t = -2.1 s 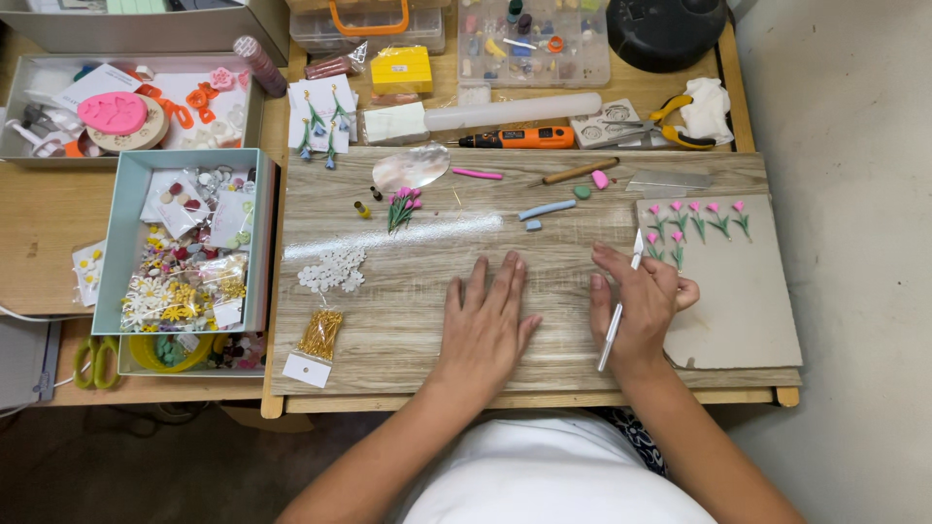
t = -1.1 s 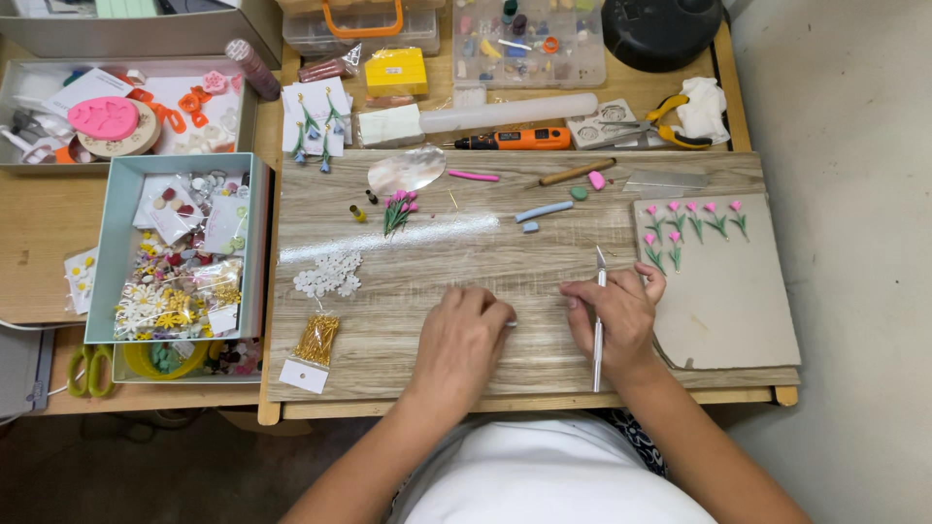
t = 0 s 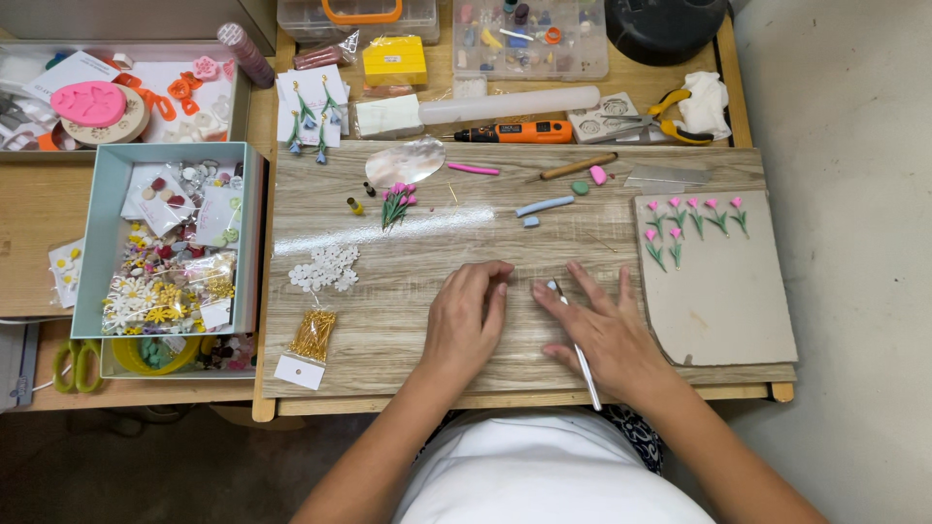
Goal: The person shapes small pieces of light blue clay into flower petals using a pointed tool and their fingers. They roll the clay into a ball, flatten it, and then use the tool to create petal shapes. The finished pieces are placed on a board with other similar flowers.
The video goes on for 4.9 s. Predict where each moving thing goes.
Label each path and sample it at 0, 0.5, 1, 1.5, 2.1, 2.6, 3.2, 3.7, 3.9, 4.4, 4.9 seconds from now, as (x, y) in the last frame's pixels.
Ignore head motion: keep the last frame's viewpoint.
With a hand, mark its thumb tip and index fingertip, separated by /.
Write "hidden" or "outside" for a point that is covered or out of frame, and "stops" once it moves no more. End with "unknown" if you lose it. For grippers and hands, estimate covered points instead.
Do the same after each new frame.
silver craft knife: (577, 346) (586, 357) (598, 363) (594, 366) (581, 335) (571, 319) (591, 332) (593, 335) (587, 323) (574, 320) (568, 328)
left hand: (500, 285)/(508, 274) (471, 285)/(478, 281) (479, 294)/(486, 269) (465, 299)/(455, 252) stops
right hand: (541, 349)/(534, 291) (552, 370)/(545, 302) (564, 378)/(552, 315) (559, 379)/(549, 322) (544, 342)/(543, 270) (538, 321)/(540, 254) (556, 333)/(560, 272) (559, 340)/(565, 273) (553, 326)/(557, 259) (537, 333)/(544, 257) (533, 343)/(534, 265)

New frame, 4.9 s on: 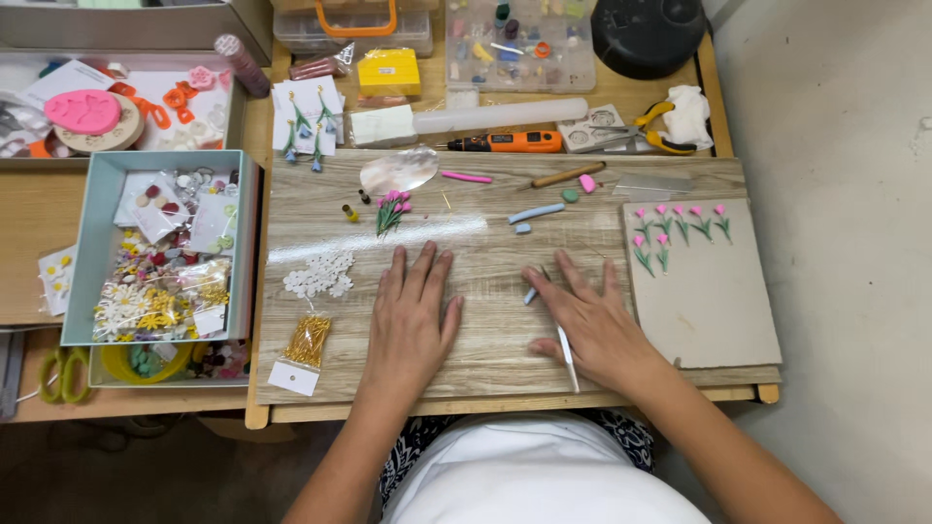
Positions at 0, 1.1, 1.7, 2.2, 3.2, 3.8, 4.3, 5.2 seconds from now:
silver craft knife: (561, 332) (550, 351) (566, 380) (571, 391) (575, 343) (588, 334) (583, 309) (610, 338)
light blue clay roll: (532, 293) (531, 296) (542, 306) (541, 310) (533, 308) (541, 306) (544, 306) (571, 296)
right hand: (527, 347)/(527, 271) (515, 362)/(516, 287) (534, 399)/(532, 320) (539, 405)/(532, 329) (538, 360)/(538, 285) (547, 349)/(550, 272) (562, 304)/(563, 296) (590, 313)/(590, 309)

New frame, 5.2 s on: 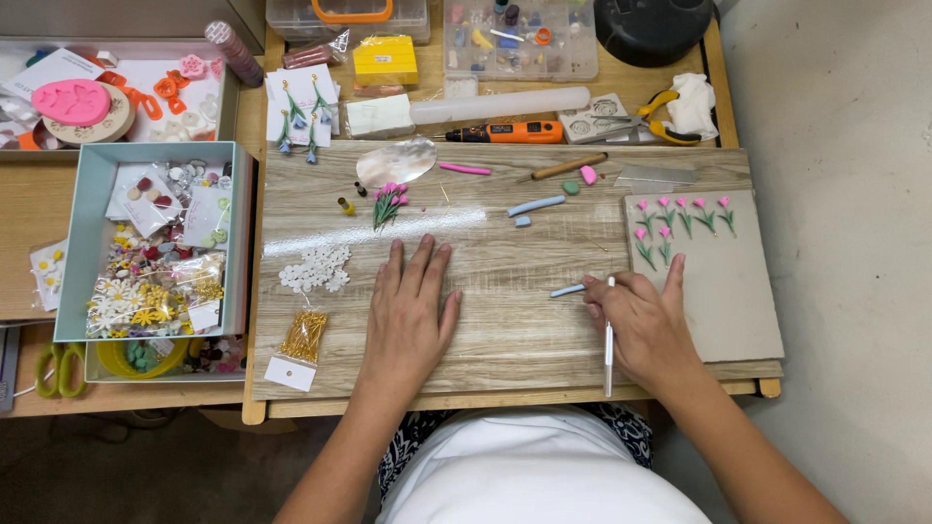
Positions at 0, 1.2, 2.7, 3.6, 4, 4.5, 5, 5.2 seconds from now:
silver craft knife: (609, 332) (582, 330) (606, 321) (628, 314) (640, 313) (609, 320) (609, 312) (597, 315)
right hand: (589, 307)/(588, 302) (565, 307)/(563, 304) (584, 298)/(581, 298) (601, 286)/(599, 289) (613, 286)/(607, 286) (589, 294)/(586, 291) (582, 289)/(577, 285) (572, 293)/(567, 286)

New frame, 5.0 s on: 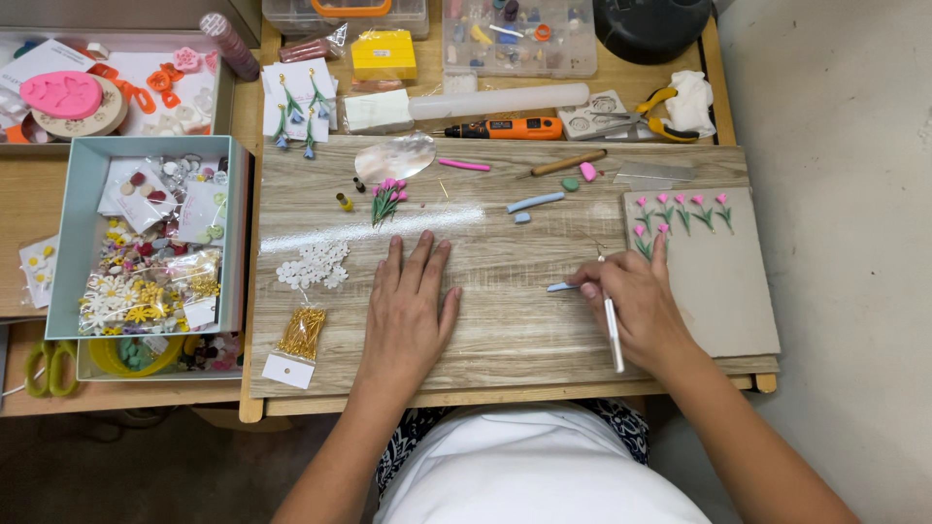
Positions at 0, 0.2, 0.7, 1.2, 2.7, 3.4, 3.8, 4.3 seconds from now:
silver craft knife: (609, 309) (597, 312) (600, 344) (589, 346) (577, 330) (593, 326) (608, 337) (590, 348)
light blue clay end scrap: hidden hidden hidden (551, 287) (517, 286) (522, 243) (525, 219) (526, 217)
left hand: (457, 292)/(447, 246) (458, 291)/(446, 245) (459, 291)/(447, 244) (458, 290)/(448, 244) (515, 302)/(514, 282) (511, 255)/(501, 253) (520, 225)/(512, 224) (516, 276)/(514, 269)
right hand: (582, 286)/(576, 282) (571, 290)/(567, 283) (573, 317)/(574, 308) (567, 319)/(575, 330) (545, 313)/(559, 314) (561, 306)/(575, 307) (579, 314)/(592, 316) (572, 331)/(579, 339)

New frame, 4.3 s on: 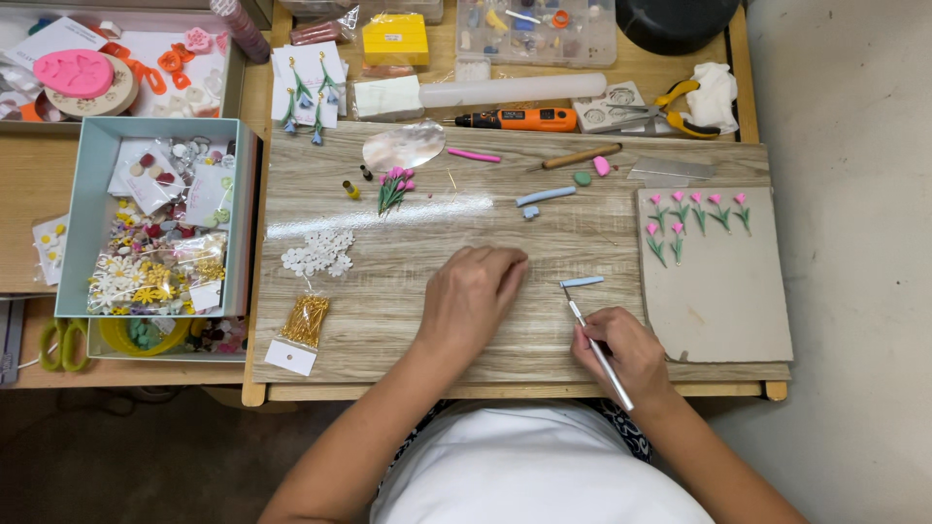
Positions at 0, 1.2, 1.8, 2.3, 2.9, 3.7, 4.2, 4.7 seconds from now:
silver craft knife: (596, 346) (586, 348) (611, 332) (608, 334) (599, 344) (642, 359) (617, 342) (619, 347)
tiny light blue clay petal: hidden hidden (547, 284) (540, 286) (533, 275) (535, 284) (551, 300) (561, 301)
left hand: (522, 270)/(520, 263) (520, 281)/(517, 277) (529, 274)/(539, 270) (536, 286)/(537, 276) (529, 276)/(533, 268) (530, 283)/(543, 278) (542, 293)/(552, 294) (545, 297)/(561, 298)
right hand: (577, 329)/(585, 337) (571, 329)/(579, 339) (584, 319)/(600, 320) (572, 323)/(593, 322) (574, 328)/(585, 327) (603, 312)/(579, 310) (565, 306)/(559, 297) (569, 305)/(570, 296)

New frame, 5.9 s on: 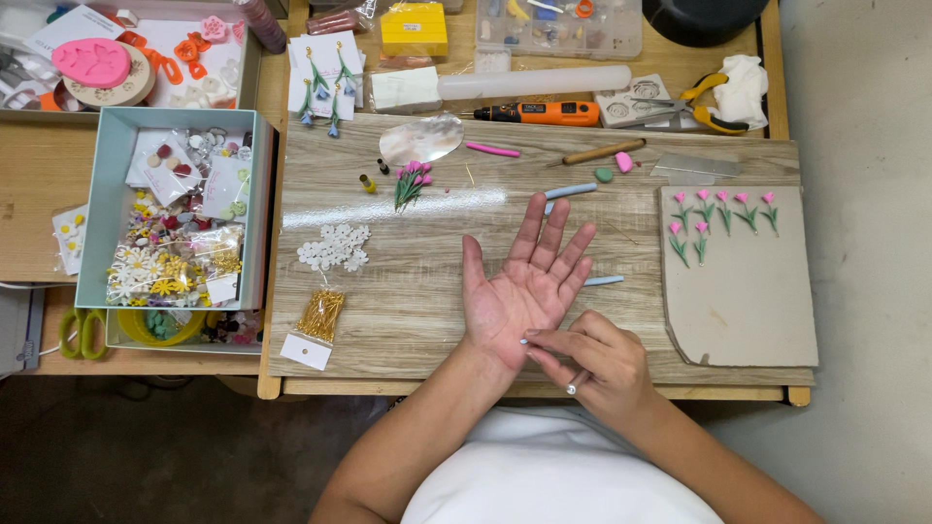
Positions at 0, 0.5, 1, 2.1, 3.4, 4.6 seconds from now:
silver craft knife: (577, 383) (559, 355) (564, 358) (558, 368) (568, 357) (542, 355)
tiny light blue clay petal: (524, 342) (526, 348) (527, 348) (528, 361) (523, 350) (526, 350)
left hand: (459, 234)/(540, 197) (488, 224)/(581, 211) (480, 229)/(559, 204) (487, 233)/(560, 210) (465, 230)/(534, 199) (457, 230)/(534, 202)
right hand: (532, 349)/(529, 334) (569, 359)/(561, 338) (544, 356)/(534, 343) (534, 367)/(532, 357) (590, 362)/(549, 337) (552, 356)/(543, 355)

